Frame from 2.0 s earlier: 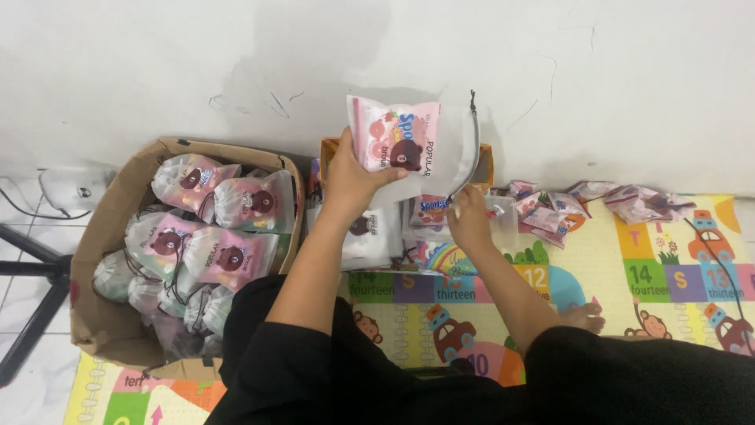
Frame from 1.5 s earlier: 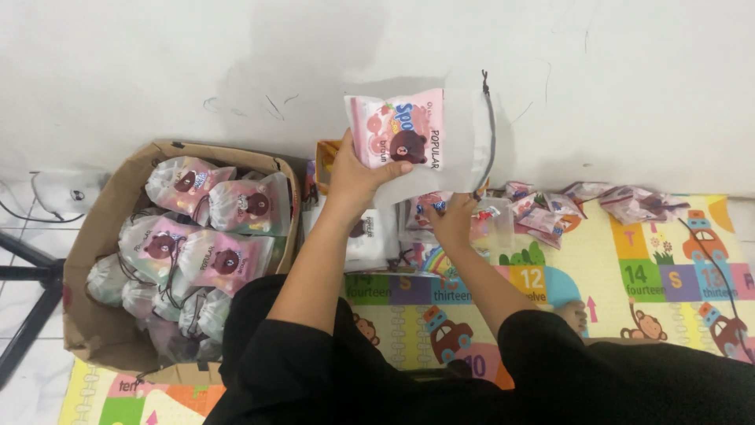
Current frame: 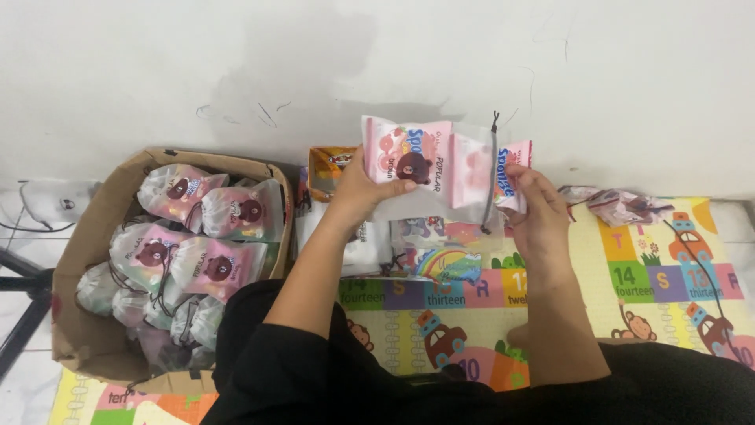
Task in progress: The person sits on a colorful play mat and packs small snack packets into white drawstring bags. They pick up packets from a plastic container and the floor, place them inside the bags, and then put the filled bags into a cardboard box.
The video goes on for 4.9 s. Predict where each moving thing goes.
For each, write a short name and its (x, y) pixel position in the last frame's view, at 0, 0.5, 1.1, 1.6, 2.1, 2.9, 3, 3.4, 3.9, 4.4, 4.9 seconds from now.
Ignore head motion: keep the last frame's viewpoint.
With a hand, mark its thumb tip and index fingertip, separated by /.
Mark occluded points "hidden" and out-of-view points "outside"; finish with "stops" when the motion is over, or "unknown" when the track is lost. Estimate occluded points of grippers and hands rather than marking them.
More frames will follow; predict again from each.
white drawstring bag with bear print: (429, 168) (426, 175) (426, 179) (436, 190) (443, 193) (442, 193) (441, 191) (410, 158) (401, 154) (417, 174) (415, 163)
pink snack packet: (490, 175) (472, 180) (462, 186) (441, 202) (429, 209) (427, 209) (425, 207) (403, 176) (395, 175) (401, 193) (401, 185)
left hand: (419, 190)/(384, 151) (418, 170)/(385, 160) (418, 186)/(397, 172) (438, 185)/(406, 165) (452, 203)/(417, 161) (438, 196)/(414, 163) (439, 196)/(414, 162) (408, 163)/(380, 151) (397, 152)/(379, 144) (410, 180)/(394, 155) (409, 190)/(393, 152)
right hand: (526, 177)/(512, 169) (481, 190)/(497, 193) (470, 194)/(481, 193) (458, 204)/(475, 186) (441, 220)/(463, 192) (445, 228)/(447, 204) (445, 225)/(452, 201) (481, 184)/(485, 174) (434, 228)/(427, 221) (442, 226)/(442, 219) (533, 171)/(536, 161)

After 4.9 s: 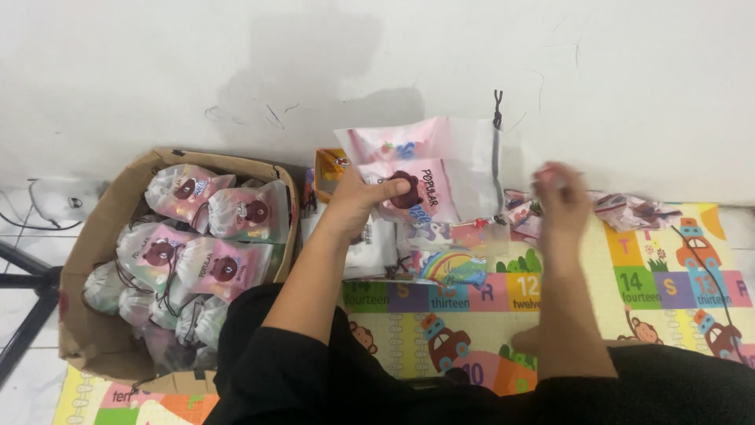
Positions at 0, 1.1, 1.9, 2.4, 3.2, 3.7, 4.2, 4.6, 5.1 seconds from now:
white drawstring bag with bear print: (425, 171) (456, 179) (474, 182) (463, 211) (452, 227) (445, 229) (442, 225) (439, 227) (435, 224)
pink snack packet: (410, 192) (446, 200) (464, 208) (462, 222) hidden hidden hidden hidden hidden
left hand: (419, 198)/(403, 160) (454, 200)/(441, 165) (451, 206)/(399, 149) (441, 187)/(432, 184) (424, 201)/(420, 200) (422, 204)/(418, 209) (392, 192)/(391, 194) (391, 189)/(390, 192) (435, 259)/(427, 203)
right hand: (542, 179)/(545, 169) (495, 209)/(516, 203) (512, 186)/(524, 181) (498, 191)/(500, 191) (500, 205)/(493, 211) (499, 209)/(488, 210) (531, 212)/(516, 210) (480, 220)/(479, 213) (448, 216)/(454, 208)

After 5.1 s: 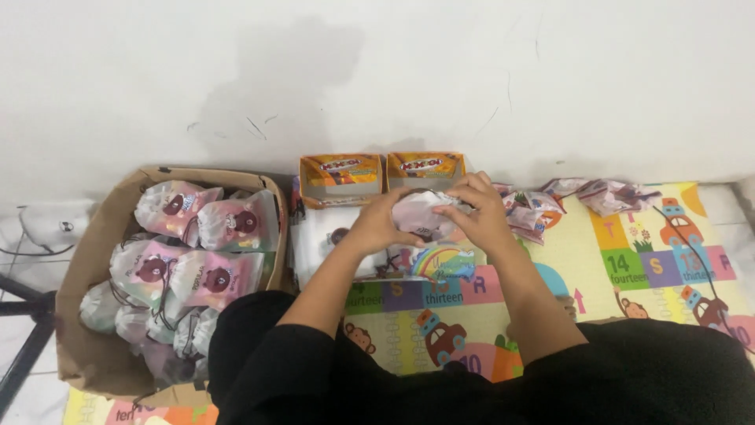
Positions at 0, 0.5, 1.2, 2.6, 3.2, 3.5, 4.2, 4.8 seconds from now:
white drawstring bag with bear print: (422, 215) (420, 215) (443, 209) (421, 211) (441, 204) (435, 209) (451, 197) (454, 185)
left hand: (424, 248)/(413, 195) (435, 209)/(410, 199) (396, 181)/(421, 208) (381, 165)/(386, 169) (379, 168)/(408, 198) (419, 179)/(423, 178) (412, 175)/(411, 167) (385, 180)/(398, 193)
right hand: (434, 207)/(440, 199) (469, 216)/(460, 180) (478, 210)/(497, 181) (465, 204)/(479, 203) (477, 179)/(473, 180) (487, 187)/(487, 181) (504, 179)/(496, 186) (512, 179)/(501, 179)

